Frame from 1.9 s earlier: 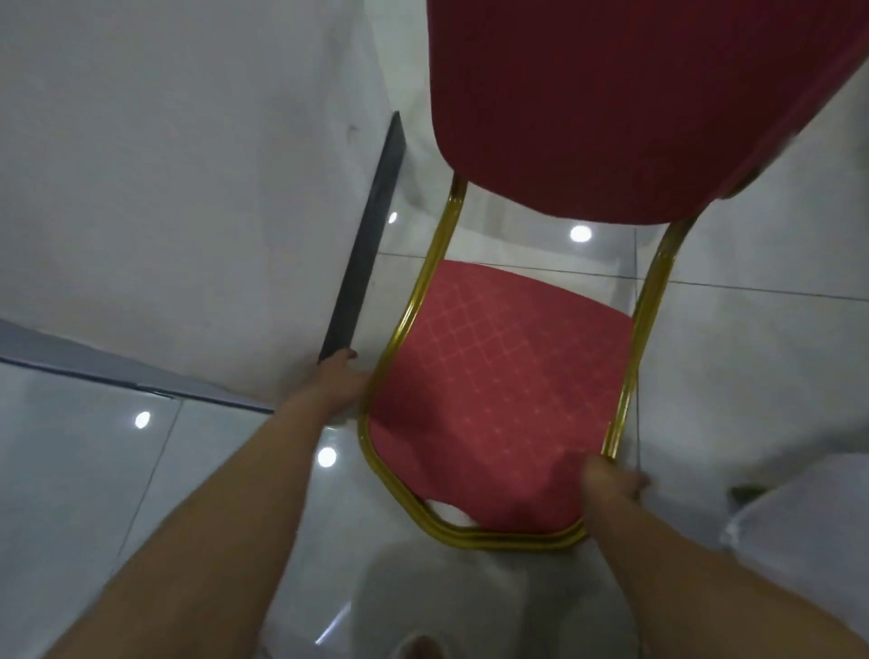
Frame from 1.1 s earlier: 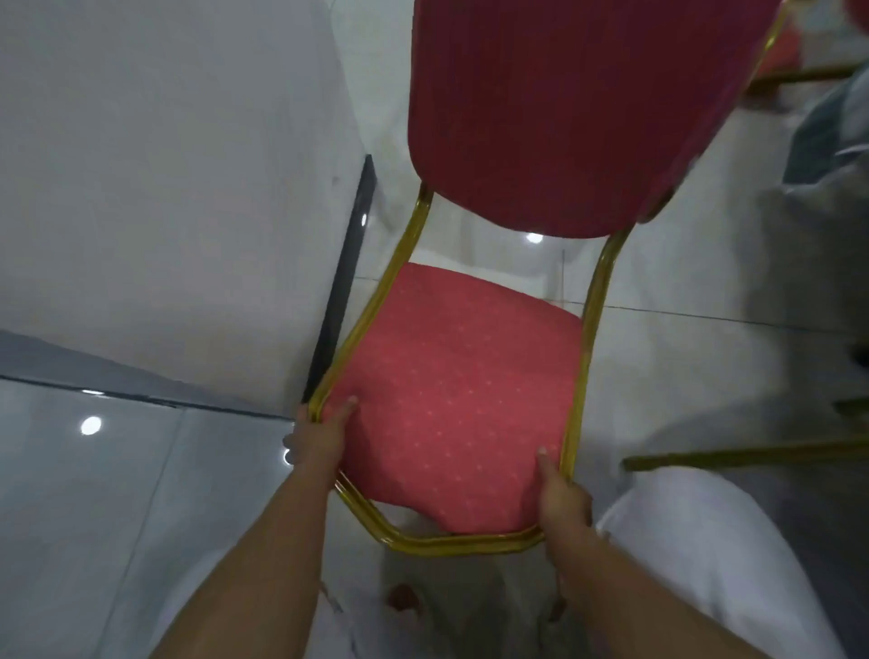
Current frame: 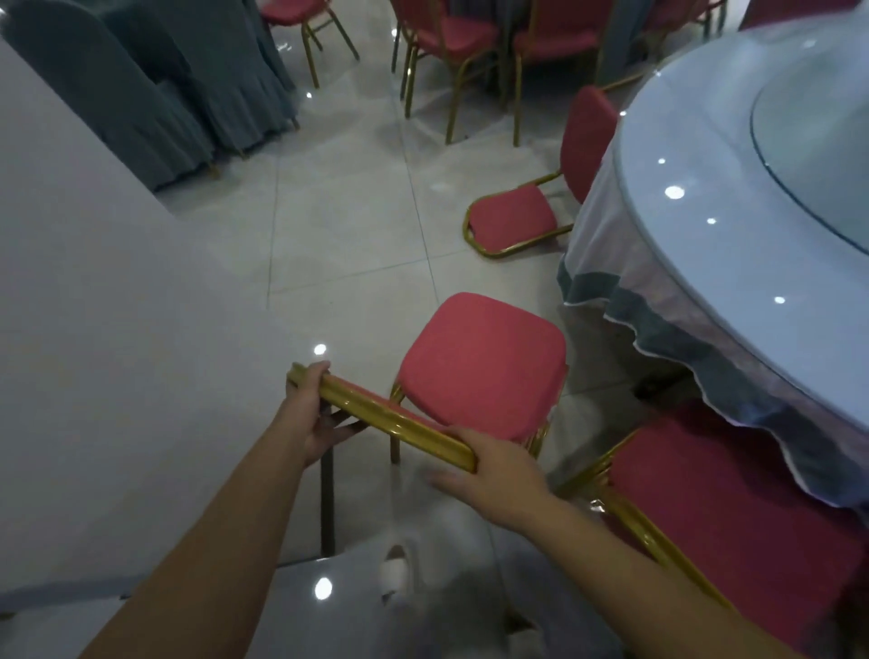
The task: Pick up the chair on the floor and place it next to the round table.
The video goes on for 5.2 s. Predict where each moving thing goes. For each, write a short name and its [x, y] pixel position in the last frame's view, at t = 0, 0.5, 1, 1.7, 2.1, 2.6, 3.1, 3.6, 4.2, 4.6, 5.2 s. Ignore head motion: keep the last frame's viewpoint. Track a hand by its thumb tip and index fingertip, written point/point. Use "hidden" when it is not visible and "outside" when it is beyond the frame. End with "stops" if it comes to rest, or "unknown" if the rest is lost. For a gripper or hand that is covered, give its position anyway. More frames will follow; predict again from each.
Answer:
red banquet chair with gold frame: [462, 391] [444, 301] [445, 195] [543, 434] stops
red banquet chair with gold frame: [546, 211] [546, 211] [546, 211] [546, 211] [546, 211] [546, 211] [546, 211] [546, 211] [543, 200] [525, 138] [511, 107]
left hand: [337, 364]/[334, 377] [374, 249]/[362, 266] [394, 183]/[399, 206] [355, 127]/[359, 133] [374, 96]/[377, 105] [417, 56]/[420, 61] [451, 85]/[451, 90] [480, 170]/[476, 166] [485, 181]/[482, 189] [475, 89]/[470, 97] [479, 9]/[490, 13]
right hand: [425, 465]/[429, 441] [455, 378]/[440, 360] [407, 172]/[415, 186] [399, 121]/[410, 133] [414, 113]/[435, 130] [453, 107]/[468, 129] [479, 121]/[481, 139] [489, 194]/[488, 209] [501, 217]/[496, 231] [487, 136]/[471, 155] [461, 48]/[461, 56]

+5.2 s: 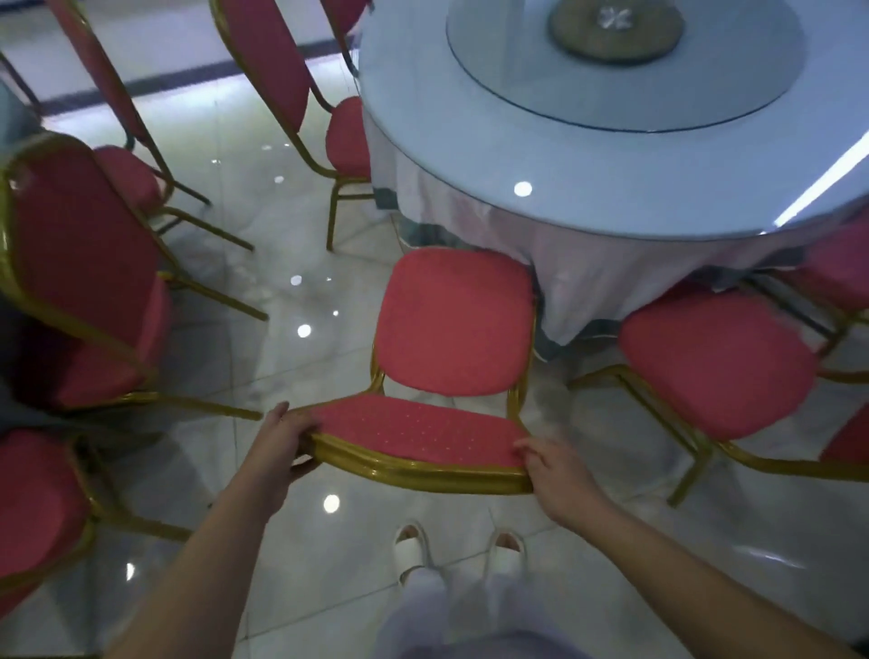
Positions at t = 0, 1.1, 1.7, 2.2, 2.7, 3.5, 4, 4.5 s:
red banquet chair with gold frame: [733, 374] [733, 374] [733, 374] [733, 374] [754, 397] [673, 335] [681, 341] [662, 332]
red banquet chair with gold frame: [448, 380] [421, 317] [421, 308] [429, 325] stops
left hand: [318, 420]/[293, 401] [287, 262]/[283, 240] [295, 255]/[281, 230] [709, 384]/[709, 364] outside outside/[866, 381] outside outside
right hand: [522, 445]/[508, 449] [393, 356]/[377, 329] [359, 381]/[371, 310] [863, 402]/[862, 367] outside outside outside outside

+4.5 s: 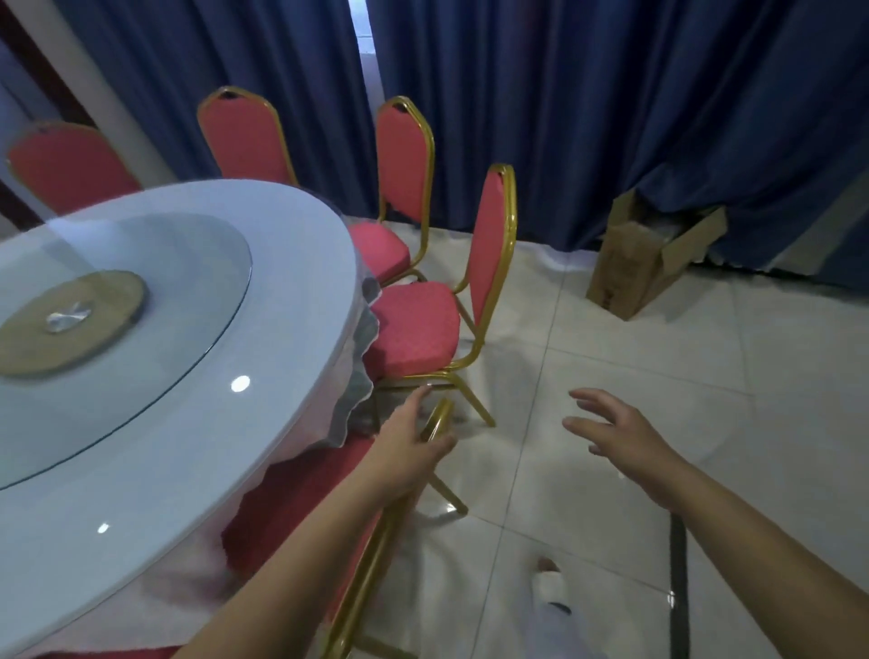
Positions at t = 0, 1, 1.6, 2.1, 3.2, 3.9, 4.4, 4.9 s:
red banquet chair with gold frame: [333, 523] [359, 513] stops
red banquet chair with gold frame: [441, 319] [437, 317] [426, 327] [430, 349] [419, 360] [412, 407] stops
red banquet chair with gold frame: [394, 211] [394, 211] [394, 211] [394, 211] [394, 211] [393, 195] [383, 208] [372, 215]
left hand: [456, 432]/[431, 380] [524, 225]/[509, 210] [515, 228]/[500, 211] [540, 240]/[527, 232] [493, 187]/[471, 192] [463, 120]/[433, 121] [426, 130]/[407, 124] [411, 122]/[393, 121]
right hand: [565, 418]/[567, 392] [575, 216]/[569, 203] [518, 183]/[493, 170] [514, 198]/[516, 196] [485, 191]/[462, 188] [470, 108]/[451, 102] [414, 111]/[393, 99] [379, 116]/[375, 119]

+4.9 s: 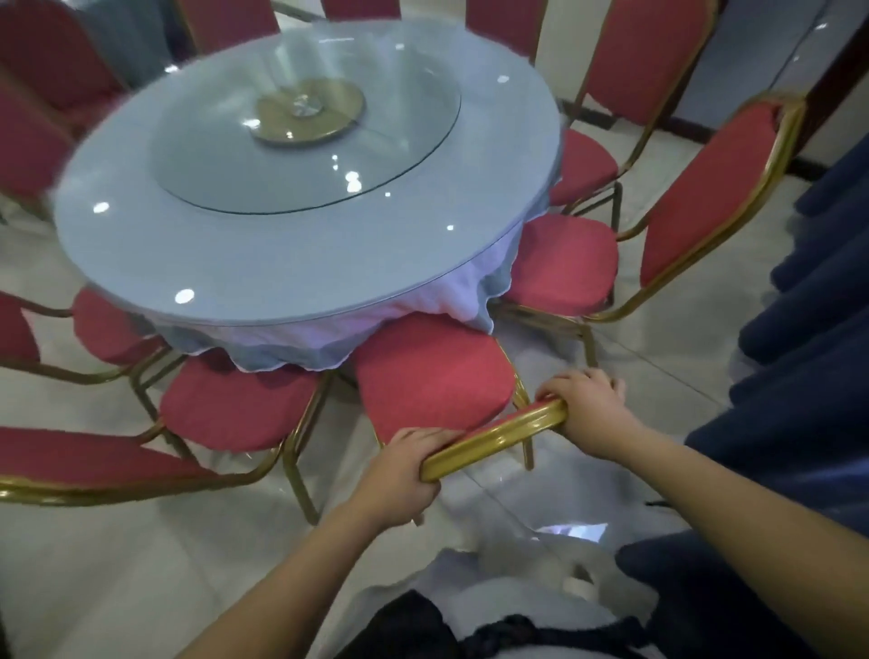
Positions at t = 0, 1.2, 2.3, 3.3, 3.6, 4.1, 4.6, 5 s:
red banquet chair with gold frame: [455, 401] [438, 394] stops
red banquet chair with gold frame: [611, 258] [631, 232] [606, 242] [577, 245] [587, 240] stops
red banquet chair with gold frame: [618, 109] [618, 109] [618, 109] [618, 109] [618, 109] [618, 109] [617, 91] [619, 89]
left hand: [430, 481]/[463, 433] [782, 223]/[749, 190] [766, 197]/[746, 181] [751, 171]/[741, 164] [792, 92]/[762, 87] [732, 30]/[701, 32] [697, 0]/[665, 8] outside
right hand: [545, 412]/[532, 399] [808, 140]/[807, 111] [798, 125]/[790, 117] [772, 121]/[734, 106] [802, 65]/[771, 50] outside outside outside

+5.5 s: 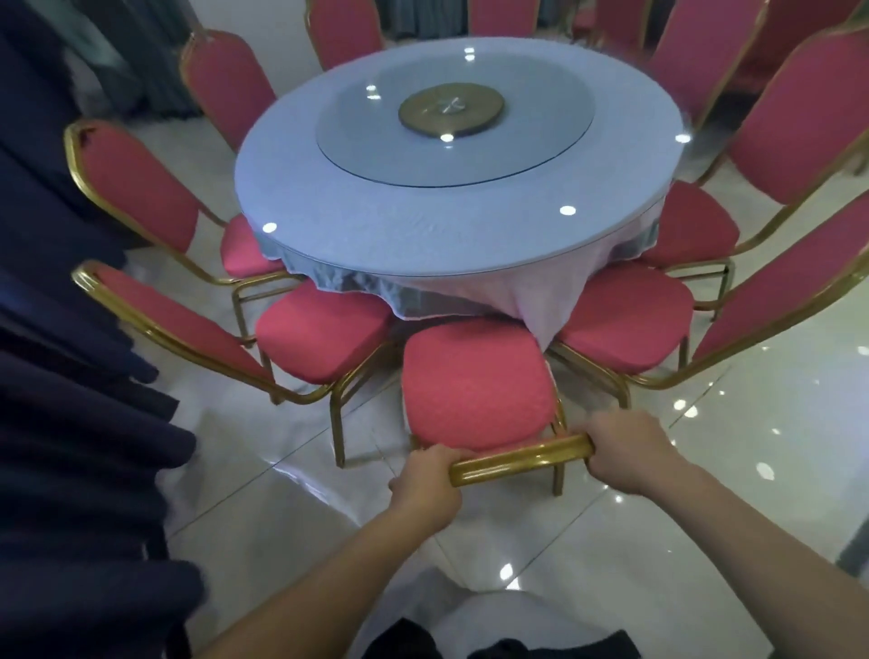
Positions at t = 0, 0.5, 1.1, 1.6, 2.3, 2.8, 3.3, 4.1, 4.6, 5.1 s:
red banquet chair with gold frame: [492, 414] [506, 399] [486, 376] [488, 371] [551, 351] stops
red banquet chair with gold frame: [672, 319] [672, 319] [672, 319] [672, 319] [672, 319] [722, 315] [707, 323] [718, 304] [719, 319] [682, 288]
left hand: [449, 478]/[485, 454] [451, 446]/[462, 444] [431, 406]/[447, 401] [547, 417]/[547, 350] [847, 330]/[844, 283] outside outside outside outside outside
right hand: [595, 449]/[574, 448] [599, 430]/[589, 437] [570, 380]/[535, 374] [703, 450]/[707, 394] outside outside outside outside outside outside

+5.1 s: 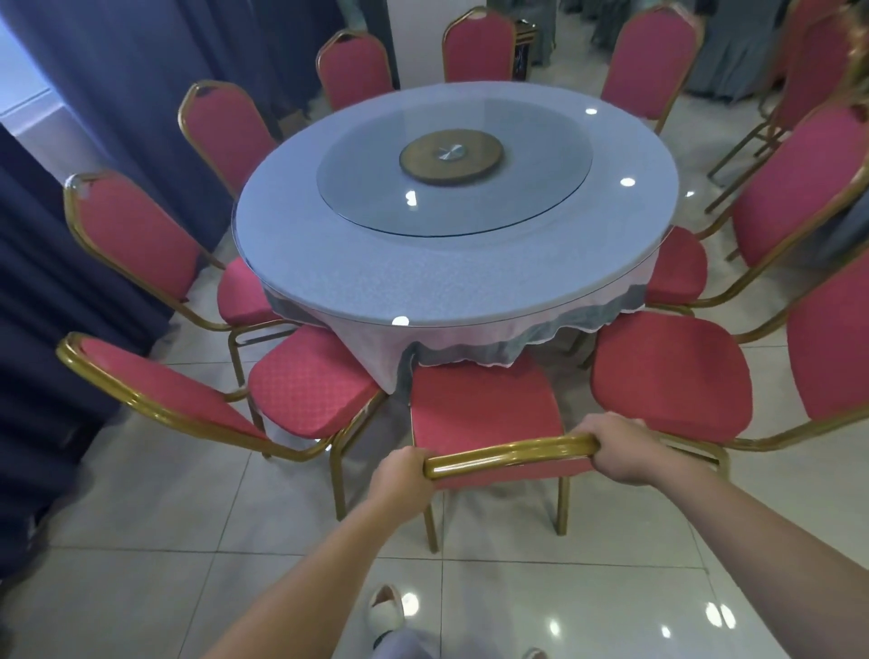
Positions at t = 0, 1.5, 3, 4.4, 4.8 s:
red banquet chair with gold frame: [492, 428] [510, 425] stops
red banquet chair with gold frame: [733, 378] [733, 378] [767, 361] [673, 339] [678, 345]
left hand: [427, 476]/[441, 482] [834, 359]/[818, 315] outside [841, 319]/[839, 290] outside/[854, 312]
right hand: [602, 450]/[572, 461] outside outside outside outside

